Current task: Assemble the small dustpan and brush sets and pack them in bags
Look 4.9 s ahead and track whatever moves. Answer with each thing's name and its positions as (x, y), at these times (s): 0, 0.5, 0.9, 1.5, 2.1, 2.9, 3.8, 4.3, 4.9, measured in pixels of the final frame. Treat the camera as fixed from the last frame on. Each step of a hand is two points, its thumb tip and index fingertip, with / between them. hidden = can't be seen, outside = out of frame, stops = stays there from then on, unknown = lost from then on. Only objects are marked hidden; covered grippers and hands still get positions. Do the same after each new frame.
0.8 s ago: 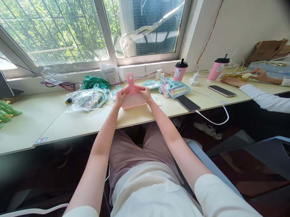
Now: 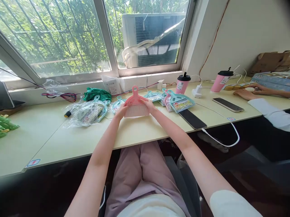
pink dustpan and brush set: (136, 105) (139, 110) (138, 111) (136, 105) (135, 106) (134, 101) stops
colorful paper label card: (158, 113) (158, 113) (158, 113) (158, 113) (159, 124) (135, 106) (135, 107) (136, 105) (138, 106)
right hand: (138, 99)/(139, 99) (146, 111)/(145, 106) (145, 108)/(144, 108) (146, 104)/(144, 101) (158, 126)/(156, 125) (129, 112)/(130, 104) (135, 105)/(137, 99) unknown

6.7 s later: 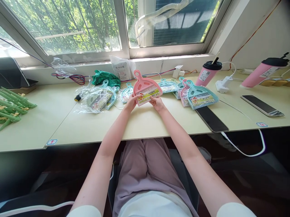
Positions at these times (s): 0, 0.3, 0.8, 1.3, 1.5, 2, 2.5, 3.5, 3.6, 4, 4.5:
pink dustpan and brush set: (146, 88) (146, 89) (146, 89) (146, 88) (146, 89) (149, 87) (147, 89) (137, 104) (136, 104) (138, 103) (139, 104)
colorful paper label card: (148, 96) (148, 96) (148, 96) (148, 95) (149, 96) (153, 94) (150, 96) (144, 107) (144, 107) (146, 106) (147, 106)
clear plastic bag: (93, 99) (93, 99) (93, 99) (93, 99) (93, 99) (92, 99) (111, 88) (125, 91) (126, 91) stops
left hand: (142, 95)/(141, 91) (142, 97)/(141, 89) (142, 97)/(141, 90) (142, 97)/(141, 90) (143, 97)/(141, 91) (111, 89)/(105, 84) (125, 95)/(126, 87) (116, 93)/(112, 87) unknown
right hand: (148, 96)/(151, 94) (149, 96)/(151, 94) (152, 94)/(151, 91) (151, 92)/(151, 91) (149, 95)/(152, 93) (151, 93)/(154, 91) (149, 94)/(151, 91) (144, 105)/(143, 101) (144, 106)/(142, 102) (146, 105)/(145, 101) (147, 105)/(146, 101)

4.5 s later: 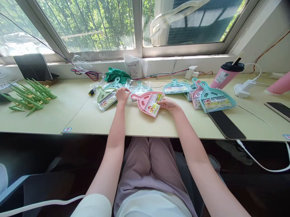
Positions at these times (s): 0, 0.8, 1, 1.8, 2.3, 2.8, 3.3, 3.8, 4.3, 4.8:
pink dustpan and brush set: (148, 102) (152, 91) (156, 85) (157, 85) (157, 85) (157, 87) (155, 88) stops
colorful paper label card: (156, 105) (156, 98) (160, 93) (159, 94) (160, 93) (159, 95) stops
clear plastic bag: (138, 89) (145, 74) (151, 71) (156, 77) (158, 78) (158, 84) (157, 86) stops
left hand: (130, 92)/(130, 92) (145, 88)/(144, 88) (146, 82)/(140, 76) (144, 84)/(146, 84) (138, 82)/(146, 83) (148, 87)/(151, 86) (146, 86)/(154, 88) (153, 97)/(150, 90) (154, 100)/(152, 90) (154, 98)/(152, 90)
right hand: (156, 104)/(155, 99) (155, 96)/(157, 93) (158, 93)/(160, 88) (159, 92)/(162, 90) (159, 91)/(162, 89) (158, 93)/(163, 92) (158, 95)/(162, 92) (162, 94)/(163, 92) stops

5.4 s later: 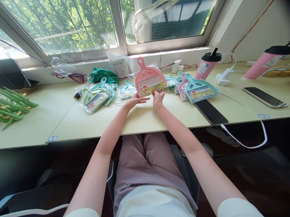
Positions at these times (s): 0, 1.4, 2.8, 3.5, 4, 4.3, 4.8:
clear plastic bag: (149, 77) (148, 80) (147, 82) stops
left hand: (147, 99)/(147, 91) (146, 90)/(141, 89) (146, 91)/(139, 89) (145, 90)/(139, 89) (146, 92)/(140, 90) stops

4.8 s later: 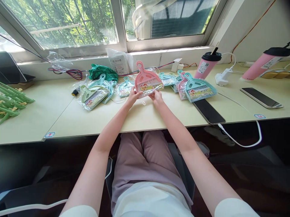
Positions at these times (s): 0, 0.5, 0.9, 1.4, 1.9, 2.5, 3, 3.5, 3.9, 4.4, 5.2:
pink dustpan and brush set: (147, 80) (147, 78) (148, 79) (148, 78) (144, 79) (144, 79) (142, 78) (141, 76) stops
colorful paper label card: (150, 88) (150, 87) (150, 88) (151, 87) (150, 90) (148, 89) (146, 86) stops
clear plastic bag: (147, 80) (147, 78) (148, 79) (148, 78) (145, 80) (144, 80) (142, 79) stops
left hand: (144, 92)/(139, 88) (144, 92)/(139, 83) (146, 91)/(140, 85) (145, 90)/(140, 85) (143, 90)/(136, 87) (143, 89)/(136, 88) (141, 88)/(135, 86) (141, 86)/(135, 86) (141, 88)/(135, 87) stops
right hand: (152, 87)/(152, 86) (150, 88)/(151, 85) (150, 88)/(151, 85) (153, 84)/(154, 87) (151, 89)/(152, 91) (150, 89)/(149, 89) (148, 81)/(145, 86) (142, 87)/(142, 83) (144, 88)/(143, 82) (147, 88)/(147, 85) (146, 89)/(147, 86)

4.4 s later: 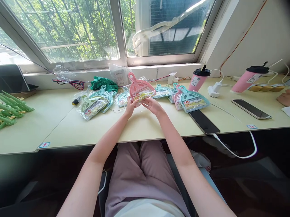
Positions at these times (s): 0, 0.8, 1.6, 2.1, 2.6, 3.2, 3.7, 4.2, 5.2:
pink dustpan and brush set: (140, 89) (141, 88) (143, 90) (144, 91) (145, 91) (148, 91) (147, 92) (143, 90) (146, 91)
colorful paper label card: (144, 95) (144, 95) (146, 97) (147, 98) (148, 97) (151, 98) (150, 99) (146, 96) (148, 97)
clear plastic bag: (141, 89) (141, 89) (143, 91) (145, 92) (146, 92) (149, 92) (148, 93) (143, 91) (146, 92)
left hand: (139, 99)/(133, 97) (139, 100)/(134, 97) (140, 100)/(135, 98) (141, 101)/(136, 97) (143, 102)/(137, 99) (145, 100)/(140, 97) (145, 102)/(139, 99) (141, 101)/(135, 99) (141, 102)/(137, 97)
right hand: (144, 99)/(144, 96) (144, 99)/(145, 97) (154, 96)/(154, 94) (155, 97)/(156, 94) (155, 98)/(158, 92) (159, 100)/(162, 94) (158, 100)/(160, 94) (159, 98)/(162, 94) (155, 98)/(159, 92)

